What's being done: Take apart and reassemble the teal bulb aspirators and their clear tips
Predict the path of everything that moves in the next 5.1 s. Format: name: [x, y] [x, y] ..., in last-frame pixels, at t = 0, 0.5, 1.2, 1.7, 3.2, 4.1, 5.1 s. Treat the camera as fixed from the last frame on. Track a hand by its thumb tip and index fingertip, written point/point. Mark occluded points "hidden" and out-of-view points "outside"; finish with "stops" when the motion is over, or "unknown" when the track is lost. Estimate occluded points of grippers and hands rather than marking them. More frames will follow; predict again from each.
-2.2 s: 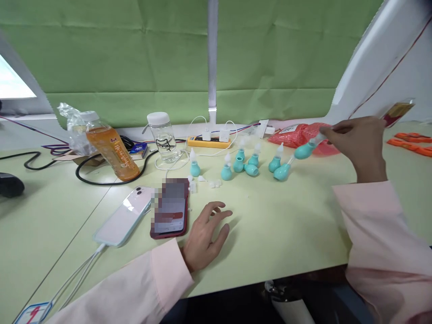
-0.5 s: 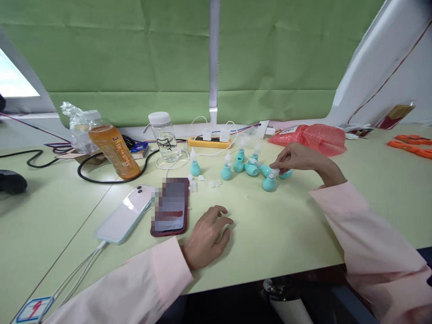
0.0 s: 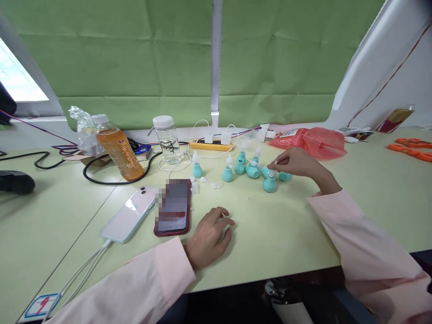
clear plastic connector tube: [214, 186] [214, 186] [214, 186] [214, 189] [222, 212] [222, 214] [226, 219]
left hand: [229, 231]/[236, 226] [229, 232]/[237, 228] [229, 231]/[236, 229] [224, 223]/[230, 219] [225, 218]/[227, 207] [227, 220]/[229, 211] [233, 225]/[235, 216]
right hand: [269, 166]/[273, 166] [245, 193]/[244, 192] [242, 193]/[232, 193] [222, 192]/[215, 190] [229, 211]/[225, 212] [229, 215]/[227, 214] [230, 215]/[228, 220]

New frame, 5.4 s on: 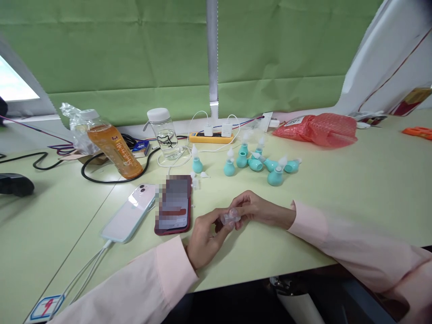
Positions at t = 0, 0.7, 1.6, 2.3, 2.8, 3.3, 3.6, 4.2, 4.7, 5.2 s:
teal aspirator bulb: [242, 160] [241, 160] [236, 202] [242, 208] [243, 214] [234, 223] [214, 220] [210, 216] [208, 217] [208, 220]
clear plastic connector tube: [227, 218] [224, 212] [219, 203] [225, 210] [228, 217] [221, 215] [219, 211] [222, 205] [220, 208] [219, 209]
translucent cone tip: [203, 176] [203, 176] [203, 176] [203, 176] [203, 176] [203, 176] [203, 176] [228, 191] [226, 201] [225, 204]
left hand: [234, 222]/[237, 212] [229, 216]/[226, 208] [223, 209]/[221, 197] [230, 215]/[229, 208] [234, 224]/[236, 217] [227, 216]/[228, 213] [222, 213]/[225, 207] [226, 210]/[224, 202] [225, 212]/[224, 204] [224, 213]/[226, 204]
right hand: [230, 214]/[228, 217] [244, 164]/[241, 157] [235, 210]/[226, 197] [242, 208]/[239, 207] [247, 227]/[246, 223] [247, 240]/[223, 214] [216, 181]/[210, 171] [229, 194]/[222, 196] [229, 204]/[228, 209] [227, 206]/[227, 213]

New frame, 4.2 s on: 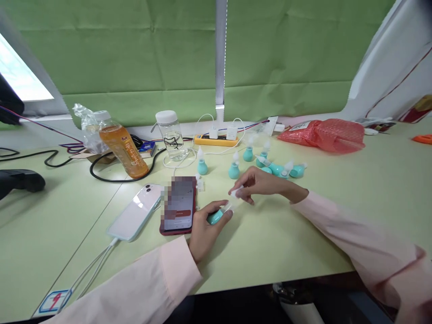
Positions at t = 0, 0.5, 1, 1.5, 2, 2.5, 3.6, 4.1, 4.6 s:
teal aspirator bulb: [215, 217] [213, 218] [213, 221] [225, 194] [223, 179] [223, 179] [212, 173] stops
clear plastic connector tube: [227, 207] [225, 209] [225, 210] [233, 180] [223, 171] [223, 170] [212, 165] stops
clear plastic connector tube: [201, 185] [201, 185] [201, 185] [201, 185] [201, 185] [201, 185] [200, 187] [224, 188] [222, 206]
translucent cone tip: [234, 193] [232, 203] [230, 206] [237, 171] [222, 165] [222, 164] [212, 159] stops
left hand: [232, 212]/[229, 205] [230, 214]/[229, 206] [229, 215]/[231, 206] [227, 212]/[219, 186] [229, 221]/[239, 216] [231, 223]/[241, 219] [238, 236]/[248, 238] [226, 207]/[222, 201] [231, 208]/[224, 202]
right hand: [234, 196]/[227, 198] [235, 206]/[233, 211] [232, 208]/[232, 215] [231, 171]/[240, 181] [220, 160]/[231, 171] [219, 159]/[230, 172] [203, 189]/[199, 181] [217, 194]/[214, 192] [221, 213]/[211, 198]

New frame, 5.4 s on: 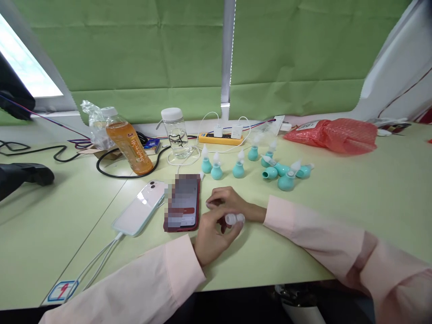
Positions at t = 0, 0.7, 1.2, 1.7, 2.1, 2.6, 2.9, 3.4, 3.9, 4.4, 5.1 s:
clear plastic connector tube: [234, 219] [230, 211] [230, 210] [231, 212] [231, 212] [231, 213] [231, 213] [235, 216] stops
left hand: [242, 222]/[240, 215] [240, 218]/[237, 210] [241, 215]/[235, 207] [241, 217]/[234, 209] [241, 218]/[235, 210] [242, 219]/[236, 210] [242, 220]/[235, 210] [242, 221]/[242, 212] [242, 223]/[241, 215] [244, 222]/[242, 215] [236, 222]/[237, 215]
right hand: [209, 205]/[208, 206] [241, 213]/[234, 208] [241, 215]/[233, 204] [241, 217]/[233, 204] [241, 217]/[234, 207] [241, 217]/[234, 209] [241, 218]/[235, 210] [238, 211]/[238, 217] [239, 216]/[238, 218] [239, 211]/[238, 219] [215, 183]/[216, 186]

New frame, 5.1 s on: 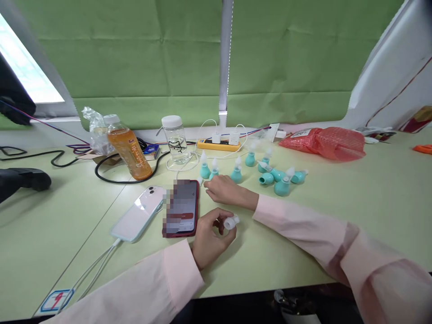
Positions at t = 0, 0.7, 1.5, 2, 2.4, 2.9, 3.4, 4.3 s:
teal aspirator bulb: [267, 178] [243, 200] [250, 209] [249, 213] [248, 216] [216, 226] [224, 229] [221, 221]
clear plastic connector tube: [231, 222] [222, 212] [227, 212] [230, 217] [232, 221] [221, 218] [231, 222] [229, 215]
translucent cone tip: [200, 180] [200, 180] [200, 180] [200, 180] [200, 180] [200, 180] [200, 180] [235, 207]
left hand: [234, 227]/[234, 220] [230, 216]/[227, 211] [232, 217]/[229, 210] [234, 220]/[234, 215] [237, 226]/[236, 217] [228, 221]/[227, 217] [239, 227]/[236, 224] [237, 219]/[237, 217]
right hand: [213, 188]/[214, 191] [243, 199]/[244, 196] [244, 215]/[241, 210] [245, 217]/[241, 216] [246, 228]/[241, 224] [223, 189]/[213, 177] [209, 186]/[205, 187] [240, 208]/[238, 221]

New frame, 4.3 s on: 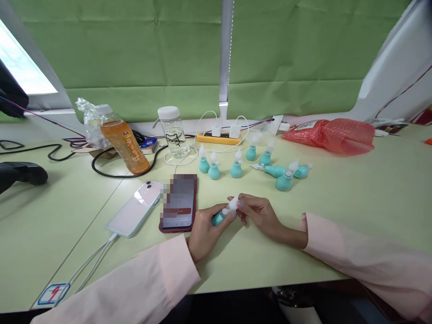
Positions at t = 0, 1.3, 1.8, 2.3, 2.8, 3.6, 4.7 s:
teal bulb aspirator with clear tip: [286, 181] [286, 181] [286, 181] [286, 181] [286, 181] [286, 181] [259, 200]
teal aspirator bulb: [218, 218] [225, 227] [226, 229] [227, 231] [240, 202] [255, 170] [251, 166]
clear plastic connector tube: [227, 211] [232, 223] [235, 229] [236, 224] [237, 227] [258, 160] [254, 158]
translucent cone tip: [234, 203] [239, 222] [241, 226] [247, 220] [243, 224] [259, 153] [255, 151]
left hand: [236, 215]/[237, 213] [237, 227]/[235, 220] [241, 232]/[238, 224] [243, 228]/[239, 219] [242, 231]/[240, 222] [235, 224]/[240, 203] [243, 231]/[244, 208]
right hand: [239, 204]/[237, 217] [246, 222]/[242, 225] [248, 229]/[249, 234] [248, 226]/[241, 218] [248, 225]/[259, 237] [262, 149]/[270, 161] [262, 177]/[272, 191]

